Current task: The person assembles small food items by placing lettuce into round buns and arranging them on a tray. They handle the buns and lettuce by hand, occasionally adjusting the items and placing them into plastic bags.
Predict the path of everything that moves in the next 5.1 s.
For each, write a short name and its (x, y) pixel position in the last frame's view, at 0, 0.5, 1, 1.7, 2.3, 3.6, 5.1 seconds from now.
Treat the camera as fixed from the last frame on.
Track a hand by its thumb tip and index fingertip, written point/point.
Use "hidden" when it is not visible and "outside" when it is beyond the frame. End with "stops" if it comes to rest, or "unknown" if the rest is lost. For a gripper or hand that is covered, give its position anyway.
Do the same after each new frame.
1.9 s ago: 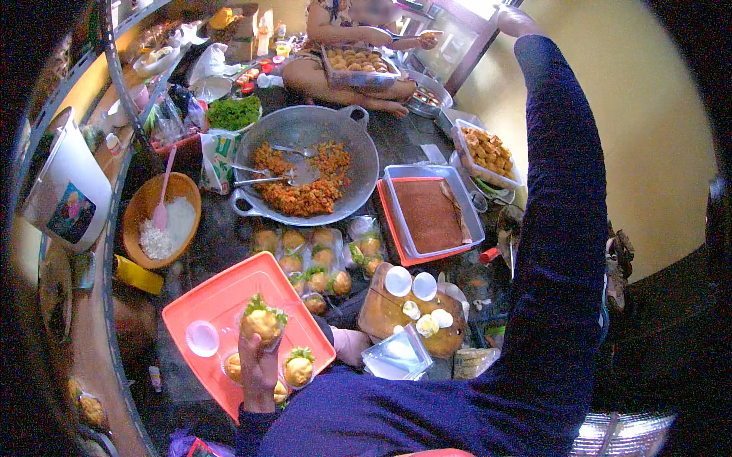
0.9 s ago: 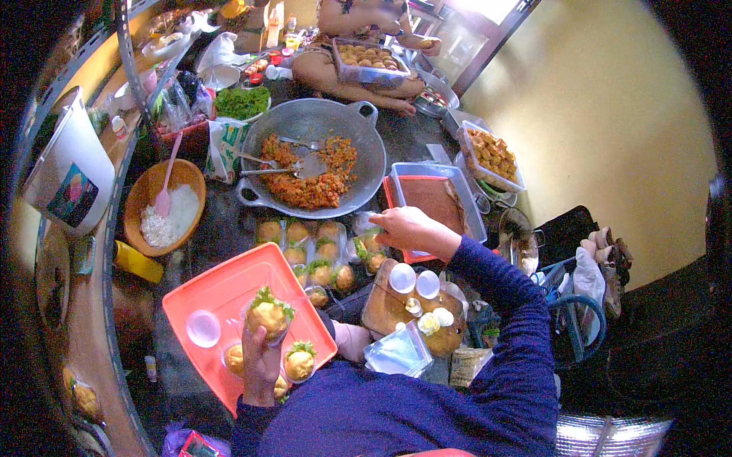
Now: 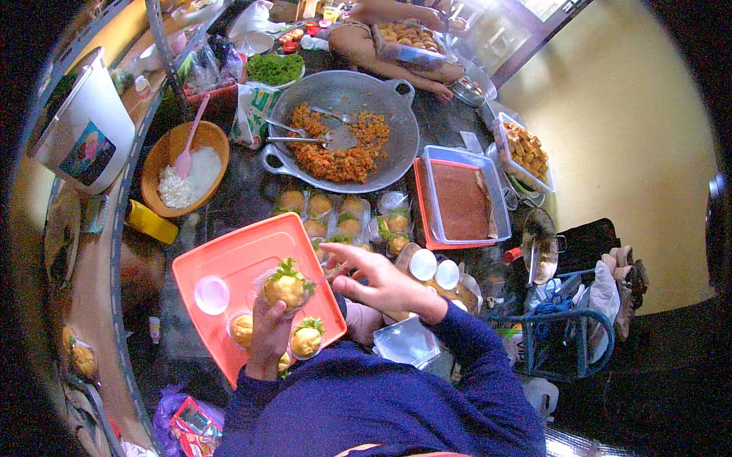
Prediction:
lettuce-filled bun in clear wrapper: (286, 288) (301, 290) (303, 291) (307, 293) (313, 291) (269, 204) (267, 202)
left hand: (281, 303)/(279, 269) (302, 305)/(295, 275) (295, 303)/(298, 273) (302, 306)/(303, 278) (304, 304)/(312, 275) (287, 296)/(291, 279) (315, 304)/(318, 287)
right hand: (332, 284)/(324, 245) (319, 308)/(319, 267) (320, 306)/(319, 267) (316, 314)/(319, 274) (334, 294)/(336, 286) (266, 197)/(274, 197) (316, 295)/(311, 284)

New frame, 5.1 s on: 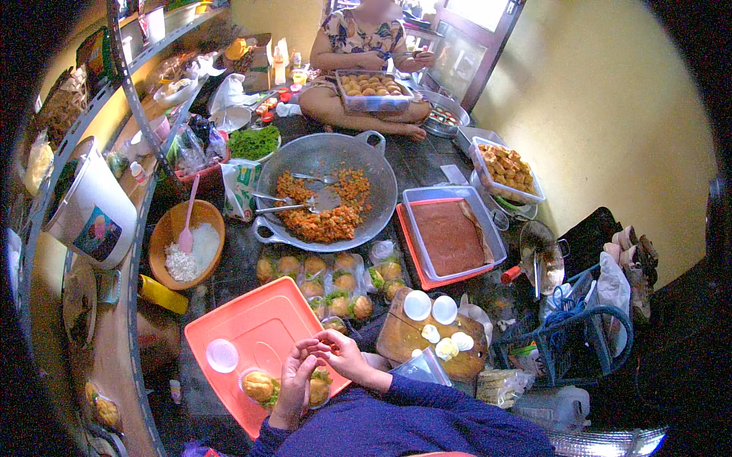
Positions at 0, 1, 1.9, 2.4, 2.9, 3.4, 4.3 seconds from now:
left hand: (314, 356)/(316, 341) (318, 357)/(320, 342) (320, 356)/(320, 342) (317, 356)/(319, 342) (315, 355)/(316, 342) (311, 363)/(310, 346) (214, 365)/(198, 353)
right hand: (320, 349)/(314, 339) (321, 353)/(315, 342) (320, 355)/(315, 342) (320, 357)/(317, 343) (322, 356)/(317, 343) (322, 350)/(320, 342) (329, 361)/(326, 355)

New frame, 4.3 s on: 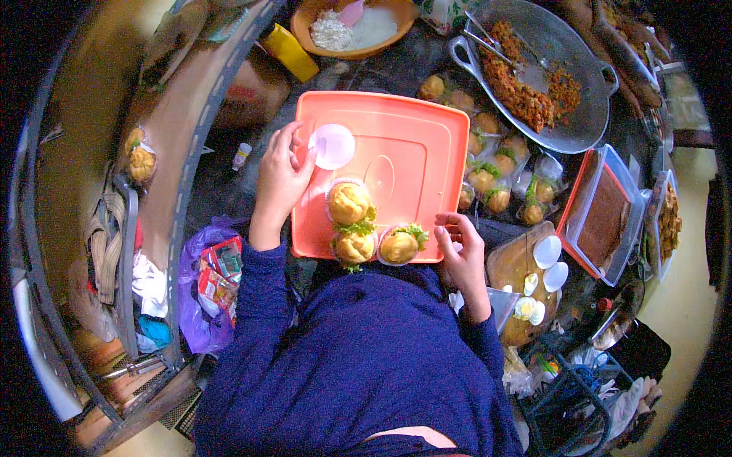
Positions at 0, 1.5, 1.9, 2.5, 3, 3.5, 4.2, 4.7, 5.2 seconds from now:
lettuce-filled bun in paper cup: (349, 202) (354, 196) (371, 189) (383, 181) (365, 183) (370, 181) (348, 201) stops
left hand: (311, 152)/(300, 129) (334, 188)/(336, 178) (336, 187)/(339, 174) (297, 194)/(290, 185) (285, 189)/(270, 164) (278, 180)/(269, 161) (257, 194)/(256, 182) (269, 192)/(268, 185) (273, 195)/(267, 184)
right hand: (438, 229)/(439, 219) (350, 211)/(373, 183) (365, 196)/(386, 174) (377, 185)/(393, 166) (355, 191)/(375, 166) (359, 192)/(382, 162) (458, 292)/(459, 285) (466, 284)/(470, 278) (476, 297)/(479, 287)

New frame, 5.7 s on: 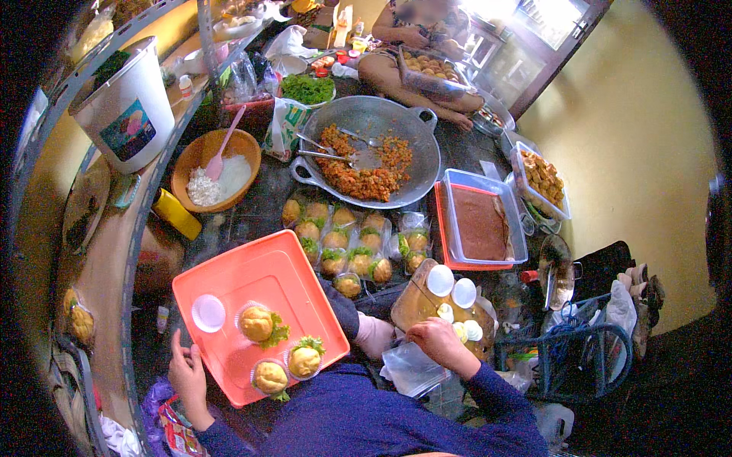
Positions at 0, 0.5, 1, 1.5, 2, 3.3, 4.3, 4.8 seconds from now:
small clear plastic bag: (412, 354) (412, 315) (362, 337) (376, 335) (364, 362) (358, 369) (355, 377) (288, 358)
left hand: (194, 348)/(178, 332) (241, 341)/(234, 328) (352, 348)/(344, 345) (350, 340)/(335, 294) (361, 359)/(352, 352) (357, 352)/(351, 354) (352, 371)/(346, 364) (289, 376)/(289, 363)
right hand: (412, 341)/(412, 340) (423, 313)/(423, 308) (385, 342)/(383, 334) (391, 334)/(384, 330) (371, 348)/(367, 340) (375, 347)/(374, 330) (362, 354)/(367, 349) (283, 307)/(289, 279)

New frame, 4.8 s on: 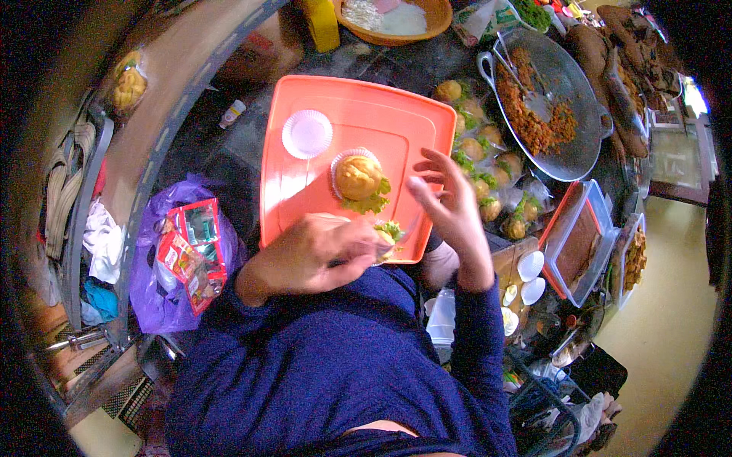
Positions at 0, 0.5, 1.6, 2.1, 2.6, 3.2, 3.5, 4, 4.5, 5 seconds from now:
lettuce-filled bun in paper cup: (359, 178) (353, 180) (414, 223) (414, 213) (418, 222) (447, 213) (456, 209) (469, 201) (442, 210) (429, 225)
small clear plastic bag: (377, 242) (351, 219) (368, 209) (377, 202) (376, 209) (366, 209) (378, 224) (394, 212) (368, 219) (353, 224)
left hand: (364, 261)/(374, 247) (334, 240)/(321, 232) (387, 243)/(375, 212) (394, 222)/(386, 186) (395, 226)/(393, 170) (338, 178)/(394, 181) (328, 210)/(404, 195) (382, 202)/(418, 200) (399, 227)/(417, 201) (365, 184)/(402, 203)
right hand: (406, 182)/(423, 156) (347, 195)/(374, 161) (412, 245)/(405, 189) (410, 239)/(410, 186) (388, 245)/(410, 185) (428, 228)/(453, 169) (439, 225)/(470, 164) (452, 231)/(475, 158) (418, 254)/(450, 171) (413, 258)/(435, 186)

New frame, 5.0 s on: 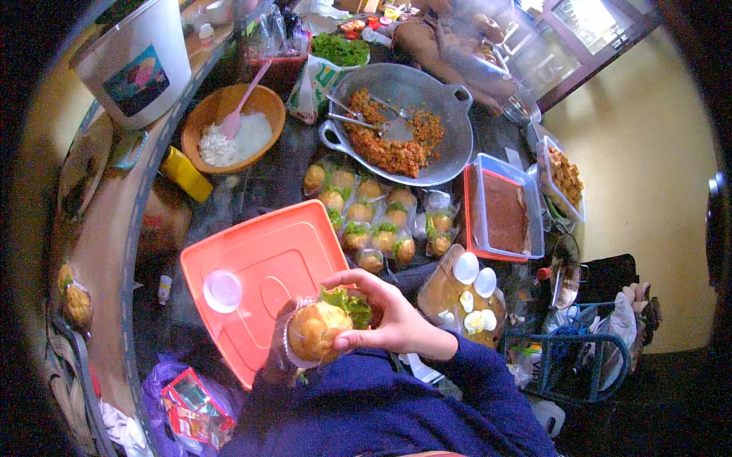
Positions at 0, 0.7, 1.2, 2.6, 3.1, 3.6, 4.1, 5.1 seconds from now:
lettuce-filled bun in paper cup: (320, 329) (349, 320) (359, 318) (315, 354) (350, 299) (344, 306) (326, 313) (320, 323)
small clear plastic bag: (297, 337) (312, 333) (293, 321) (310, 354) (345, 301) (344, 306) (335, 313) (326, 322)
left hand: (288, 302)/(323, 300) (276, 340)/(314, 309) (279, 346)/(273, 314) (300, 308)/(337, 309) (281, 324)/(321, 288) (338, 331)/(337, 287) (319, 328)/(337, 287) (299, 337)/(321, 302)
right hand: (337, 349)/(325, 284) (337, 342)/(347, 287) (347, 337)/(365, 291) (334, 363)/(329, 310) (365, 303)/(380, 257) (366, 317)/(377, 261) (353, 334)/(360, 272) (354, 348)/(366, 278)

